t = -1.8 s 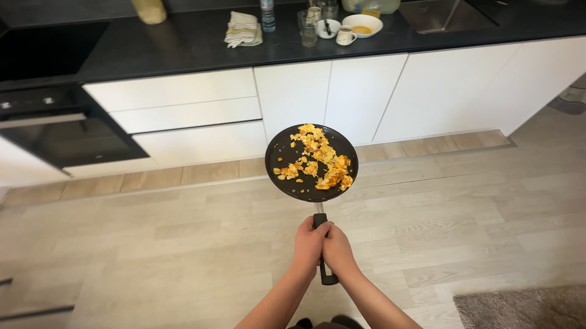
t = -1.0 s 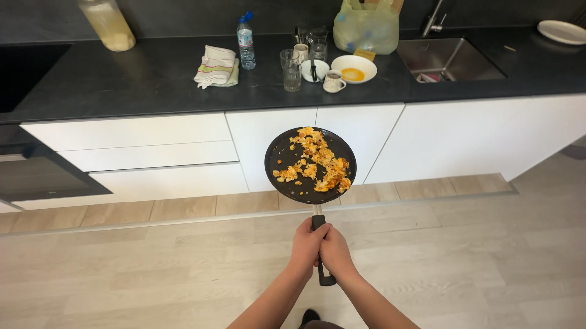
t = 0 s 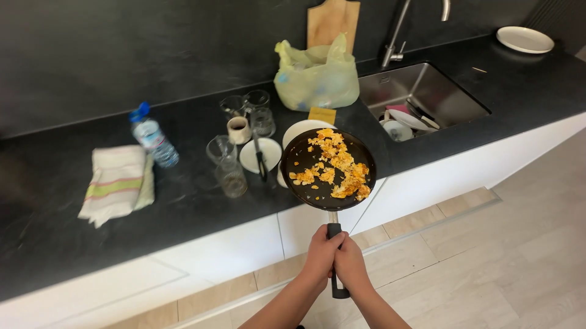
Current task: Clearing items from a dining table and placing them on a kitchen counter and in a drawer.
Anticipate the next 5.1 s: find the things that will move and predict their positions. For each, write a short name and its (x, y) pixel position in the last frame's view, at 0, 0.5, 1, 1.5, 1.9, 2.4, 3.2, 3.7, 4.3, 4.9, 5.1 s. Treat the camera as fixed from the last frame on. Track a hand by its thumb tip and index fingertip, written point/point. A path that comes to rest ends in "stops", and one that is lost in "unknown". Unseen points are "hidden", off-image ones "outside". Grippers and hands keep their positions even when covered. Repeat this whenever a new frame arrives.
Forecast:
black frying pan with scrambled eggs: (328, 170) (331, 142) (311, 147) (307, 148) (307, 148) (308, 144) (308, 144) hidden hidden hidden hidden
left hand: (342, 234)/(339, 240) (357, 180)/(354, 186) (357, 169)/(356, 177) (355, 167)/(354, 175) (356, 166)/(353, 174) (332, 174)/(329, 178) outside outside outside outside outside
right hand: (332, 247)/(331, 250) (351, 190)/(350, 192) (358, 176)/(358, 178) (353, 179)/(353, 179) (352, 178)/(353, 178) (336, 170)/(333, 160) outside outside outside outside outside

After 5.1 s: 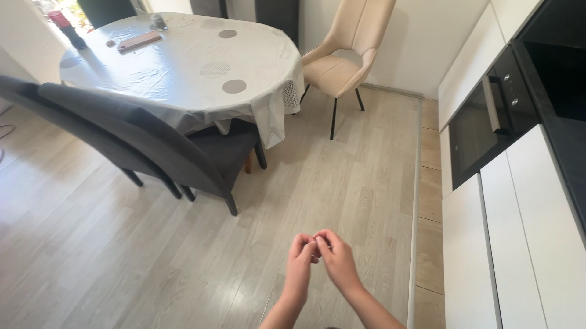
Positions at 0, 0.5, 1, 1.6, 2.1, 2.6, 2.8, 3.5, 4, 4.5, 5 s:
left hand: (314, 244)/(313, 250) (266, 194)/(266, 198) (228, 159)/(227, 162) (137, 156)/(136, 159) (96, 134)/(97, 139) (63, 97)/(60, 86) (51, 95)/(51, 86) (0, 95)/(7, 88) outside outside outside
right hand: (318, 239)/(314, 245) (270, 187)/(267, 195) (231, 151)/(229, 157) (140, 149)/(138, 155) (94, 121)/(91, 126) (78, 103)/(86, 85) (70, 104)/(80, 87) (6, 94)/(17, 83) outside/(1, 65) outside outside

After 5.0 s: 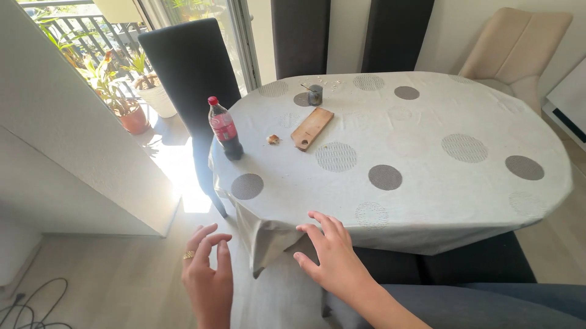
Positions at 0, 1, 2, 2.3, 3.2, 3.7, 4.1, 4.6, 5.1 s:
small wooden cutting board: (312, 128) (312, 128) (312, 128) (312, 128) (314, 128) (297, 114) (285, 106) (286, 116) (290, 119)
left hand: (223, 246)/(234, 242) (247, 179)/(249, 181) (275, 145)/(281, 145) (281, 154)/(285, 154) (284, 150)/(286, 152) (281, 134)/(286, 120) (279, 121)/(291, 114) (283, 122)/(287, 116) (282, 120)/(283, 118)
right hand: (299, 255)/(300, 234) (276, 171)/(278, 170) (279, 139)/(280, 141) (286, 144)/(288, 146) (309, 146)/(317, 147) (298, 127)/(298, 128) (290, 107)/(289, 113) (287, 104)/(295, 114) (299, 120)/(304, 115)

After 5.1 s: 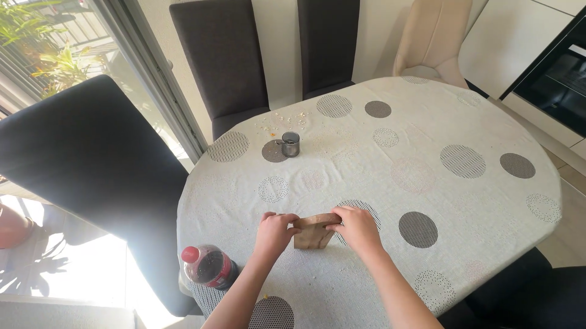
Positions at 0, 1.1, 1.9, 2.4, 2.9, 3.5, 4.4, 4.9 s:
small wooden cutting board: (314, 230) (313, 236) (314, 258) outside outside outside outside outside
left hand: (297, 231)/(296, 226) (300, 238)/(297, 227) (295, 262)/(295, 257) outside/(284, 327) outside outside outside outside
right hand: (329, 229)/(331, 217) (322, 234)/(326, 216) (328, 274)/(324, 252) outside/(320, 321) outside outside outside outside

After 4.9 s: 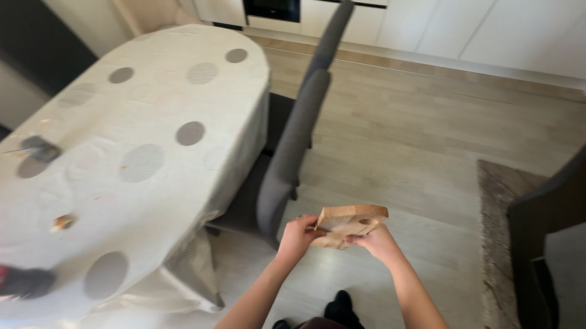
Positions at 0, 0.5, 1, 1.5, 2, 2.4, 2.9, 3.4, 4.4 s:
small wooden cutting board: (347, 225) (409, 189) (417, 151) (413, 105) (421, 58) (417, 42) (423, 11) outside outside
left hand: (326, 234)/(326, 222) (392, 193)/(392, 182) (402, 153)/(401, 143) (407, 104)/(401, 96) (410, 59)/(406, 56) (410, 44)/(404, 43) (415, 12)/(411, 14) outside outside
right hand: (344, 242)/(349, 222) (404, 203)/(407, 191) (412, 166)/(415, 157) (411, 117)/(414, 111) (420, 71)/(420, 67) (419, 48)/(419, 47) (425, 17)/(425, 16) outside outside

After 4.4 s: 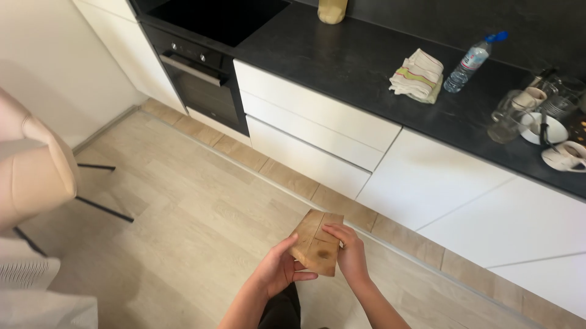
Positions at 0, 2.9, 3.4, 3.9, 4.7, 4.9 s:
small wooden cutting board: (317, 241) hidden hidden (270, 147) (279, 135) (280, 139)

